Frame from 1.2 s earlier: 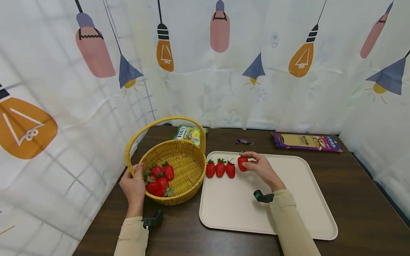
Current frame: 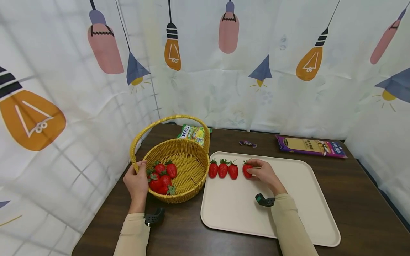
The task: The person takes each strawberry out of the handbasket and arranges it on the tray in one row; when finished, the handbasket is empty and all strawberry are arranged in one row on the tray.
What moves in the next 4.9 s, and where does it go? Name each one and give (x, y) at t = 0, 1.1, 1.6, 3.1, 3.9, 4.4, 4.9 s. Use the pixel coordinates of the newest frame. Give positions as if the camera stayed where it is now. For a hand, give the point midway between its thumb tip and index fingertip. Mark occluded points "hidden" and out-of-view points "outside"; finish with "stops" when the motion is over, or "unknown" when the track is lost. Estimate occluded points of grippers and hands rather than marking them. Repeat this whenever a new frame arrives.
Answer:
right hand: (242, 168) (239, 170) (248, 160) (167, 175) (158, 181) (156, 181) (159, 184)

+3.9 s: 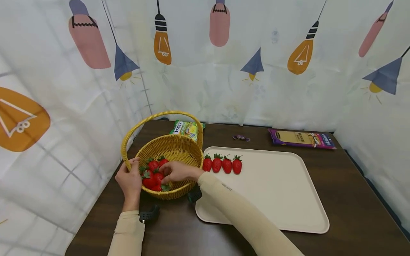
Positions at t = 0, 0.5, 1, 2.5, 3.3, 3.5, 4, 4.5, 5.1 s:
red strawberry: (160, 178) (160, 178) (161, 181) (188, 166) (222, 158) (233, 156) (250, 157) (251, 164) (249, 166)
right hand: (152, 179) (149, 179) (152, 182) (178, 164) (215, 156) (226, 152) (244, 154) (245, 161) (243, 164)

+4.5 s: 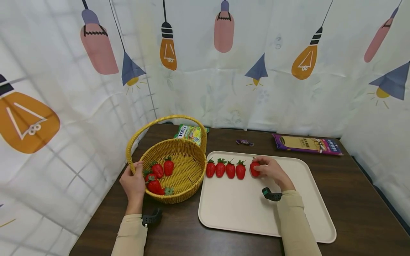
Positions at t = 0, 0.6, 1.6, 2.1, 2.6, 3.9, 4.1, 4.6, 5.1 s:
right hand: (249, 166) (247, 169) (246, 169) (251, 156) (210, 162) (151, 183) (149, 186) stops

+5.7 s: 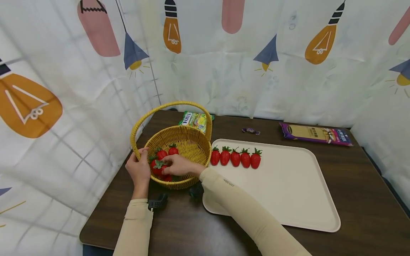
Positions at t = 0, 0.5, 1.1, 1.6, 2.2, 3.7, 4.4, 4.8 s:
red strawberry: (160, 169) (167, 163) (186, 157) (216, 156) (252, 149) (270, 161) (266, 163) (266, 162)
right hand: (153, 169) (157, 153) (177, 153) (208, 151) (245, 144) (264, 158) (262, 159) (268, 153)

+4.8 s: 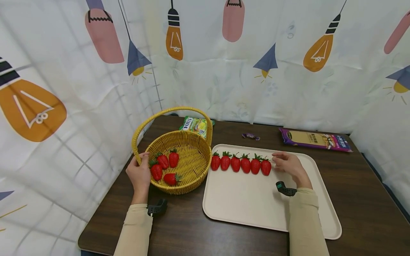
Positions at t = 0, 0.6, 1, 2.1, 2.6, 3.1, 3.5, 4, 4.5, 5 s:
red strawberry: (170, 179) (170, 179) (170, 179) (170, 179) (170, 179) (168, 183) (169, 181) (173, 171) (180, 165) (193, 161)
right hand: (268, 158) (237, 149) (209, 150) (166, 172) (162, 180) (161, 187) (161, 186) (165, 174) (174, 166) (189, 159)

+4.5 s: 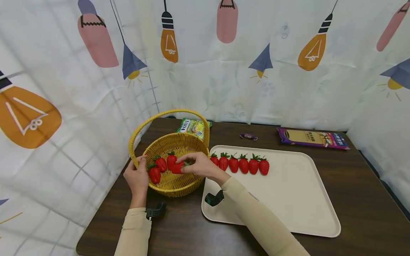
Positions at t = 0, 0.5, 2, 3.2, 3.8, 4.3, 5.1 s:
red strawberry: (177, 168) (191, 163) (262, 149) (279, 166) (277, 167) stops
right hand: (171, 169) (186, 161) (260, 146) (275, 161) (272, 162) (271, 163) (272, 152)

